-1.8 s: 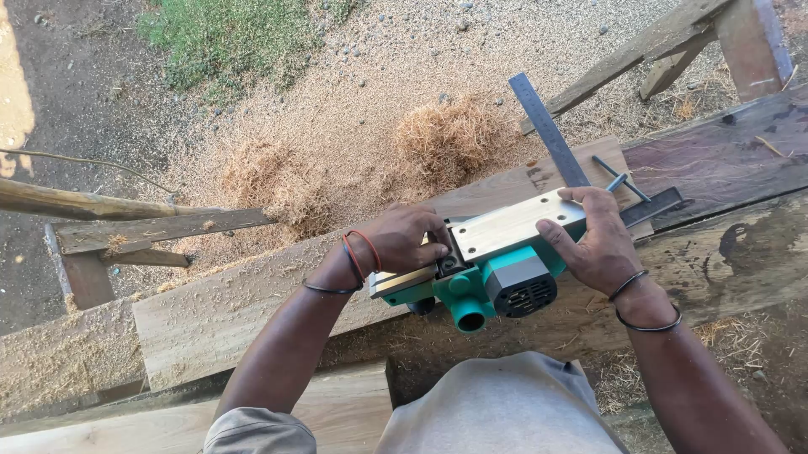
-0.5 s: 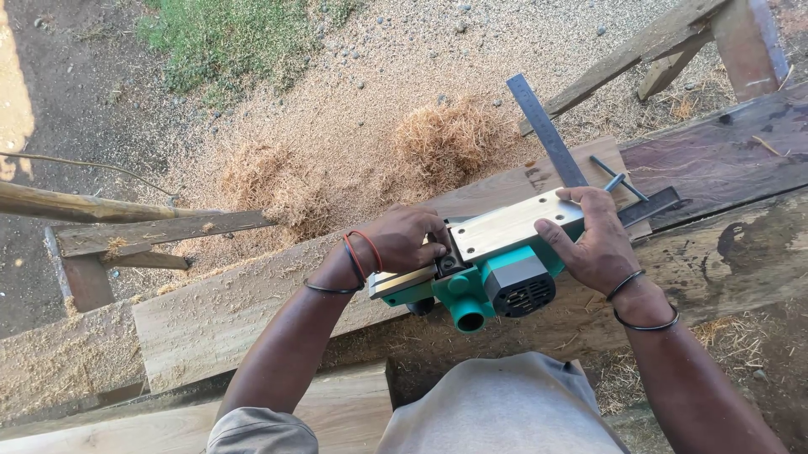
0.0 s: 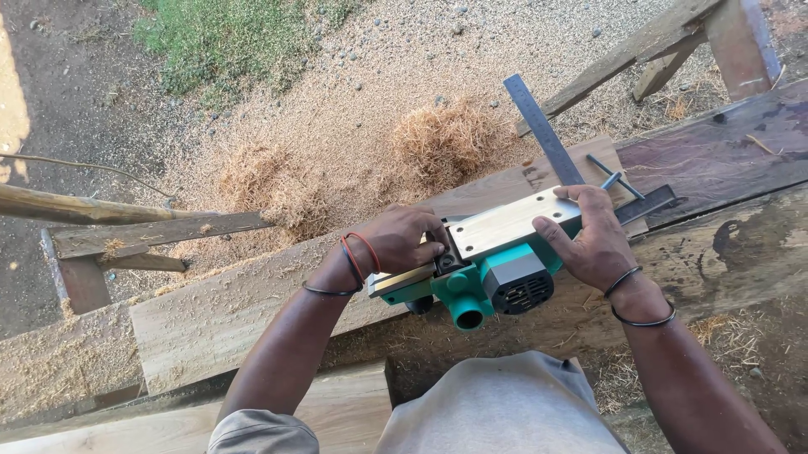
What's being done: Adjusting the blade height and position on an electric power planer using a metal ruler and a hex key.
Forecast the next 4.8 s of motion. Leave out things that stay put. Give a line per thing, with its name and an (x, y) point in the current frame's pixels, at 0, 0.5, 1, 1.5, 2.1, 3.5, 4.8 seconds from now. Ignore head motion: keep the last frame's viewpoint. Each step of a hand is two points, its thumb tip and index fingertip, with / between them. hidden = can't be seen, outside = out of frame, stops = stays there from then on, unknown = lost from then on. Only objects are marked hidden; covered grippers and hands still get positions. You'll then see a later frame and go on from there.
teal electric power planer: (484, 256) (482, 255) (480, 263) (486, 276) (481, 267) (483, 261) (489, 251)
metal try square ruler: (549, 144) (549, 144) (549, 144) (549, 147) (551, 176) (652, 123) (667, 116)
left hand: (437, 249)/(440, 248) (442, 245)/(441, 240) (432, 252)/(426, 236) (471, 319)/(444, 283) (410, 240)/(414, 231) (415, 239)/(422, 236) (472, 328)/(452, 223)
right hand: (537, 224)/(562, 191) (537, 218)/(562, 187) (584, 209)/(579, 192) (582, 232)/(602, 214) (606, 239)/(613, 207) (696, 218)/(693, 207) (701, 221)/(693, 207)

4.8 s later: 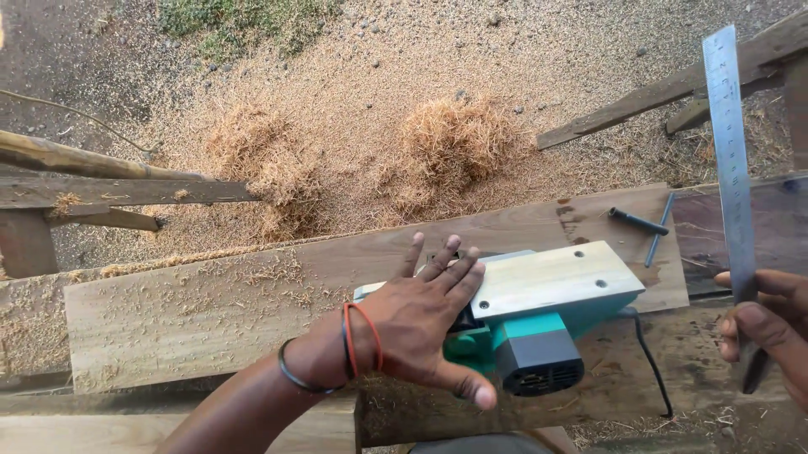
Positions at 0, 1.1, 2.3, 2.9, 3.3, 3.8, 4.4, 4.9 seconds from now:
teal electric power planer: (511, 309) (519, 334) (508, 297) (501, 303) stops
metal try square ruler: (734, 177) outside (526, 234) (505, 243) stops
left hand: (477, 405)/(469, 261) (574, 369)/(591, 320) (446, 246)/(458, 239) (449, 239)/(460, 236) (450, 235)/(457, 232) (451, 234)/(455, 232) (450, 234)/(454, 231) (446, 239)/(455, 231)
right hand: (744, 304)/(734, 283) outside/(801, 302) (581, 243)/(566, 220) (553, 247)/(548, 229) (555, 237)/(544, 224) stops

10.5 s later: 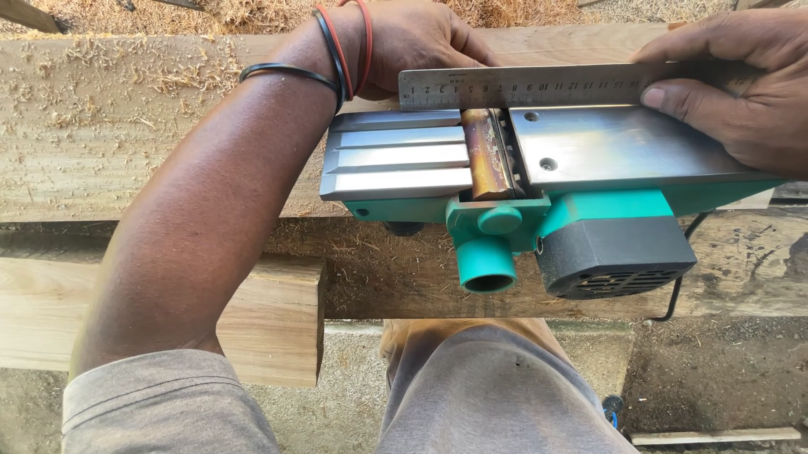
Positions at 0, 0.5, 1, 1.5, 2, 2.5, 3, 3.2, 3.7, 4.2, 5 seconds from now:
metal try square ruler: (571, 84) (571, 83) (571, 84) (572, 83) (568, 81) (568, 82) (571, 78) (572, 77) (571, 77) (568, 77) (581, 122)
left hand: (492, 79)/(502, 83) (493, 80)/(502, 82) (492, 74)/(502, 80) (426, 37)/(441, 100) (432, 58)/(442, 107) (430, 57)/(424, 102) (414, 46)/(388, 115) (410, 46)/(385, 109) (410, 48)/(389, 112) (406, 50)/(388, 109) (401, 92)/(403, 118)
right hand: (653, 84)/(640, 65) (653, 84)/(641, 62) (651, 81)/(637, 66) (651, 82)/(638, 65) (646, 80)/(633, 63) (646, 83)/(637, 63) (649, 78)/(637, 61) (649, 76)/(637, 58) (648, 75)/(636, 58) (646, 78)/(640, 57) (665, 133)/(656, 103)

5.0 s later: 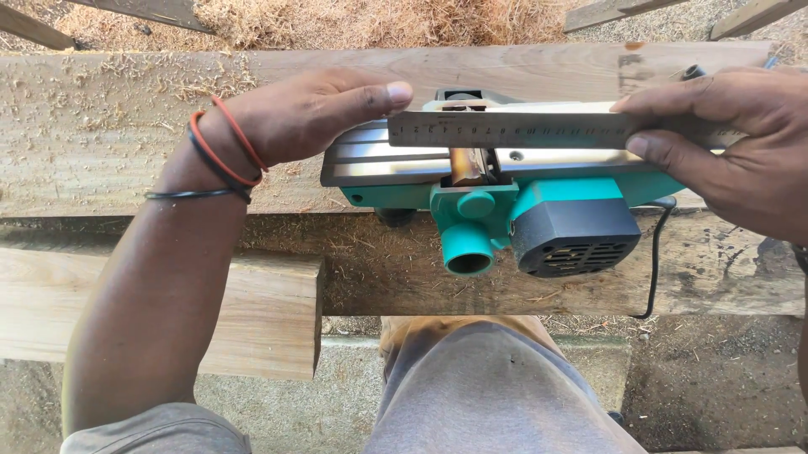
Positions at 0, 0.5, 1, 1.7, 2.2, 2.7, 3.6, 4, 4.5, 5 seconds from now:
left hand: (400, 98)/(402, 125) (403, 114)/(396, 129) (403, 113)/(397, 132) (404, 115)/(397, 132) (402, 113)/(398, 132) (404, 112)/(398, 134) (402, 110)/(403, 129) (402, 111)/(402, 130) (403, 114)/(400, 130) (402, 119)/(400, 125)

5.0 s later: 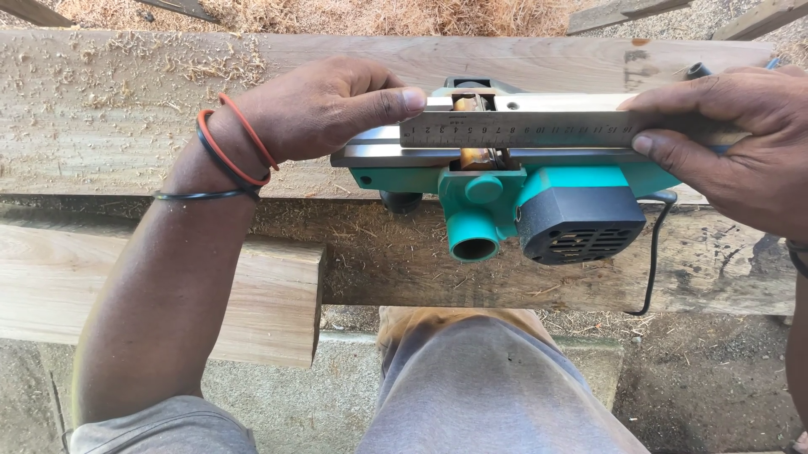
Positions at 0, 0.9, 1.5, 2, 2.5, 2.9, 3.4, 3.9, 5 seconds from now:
teal electric power planer: (521, 172) (521, 172) (523, 169) (529, 166) (528, 173) (528, 161) (533, 155) (527, 164) (531, 158)
metal try square ruler: (569, 129) (569, 129) (573, 125) outside (773, 50) (773, 31) outside outside (583, 66)
left hand: (416, 106)/(410, 115) (419, 105)/(408, 117) (408, 192)/(411, 88) (392, 177)/(357, 85) (375, 152)/(385, 121) (374, 136)/(391, 116) (337, 99)/(399, 101) (431, 84)/(439, 99) (424, 22)/(425, 96)
right hand: (638, 136)/(633, 110) (637, 135)/(632, 109) (639, 133)/(634, 107) (789, 116)/(785, 110) (738, 143)/(712, 144) (736, 124)/(708, 129) (762, 128)/(732, 124) outside (637, 79)/(631, 53)

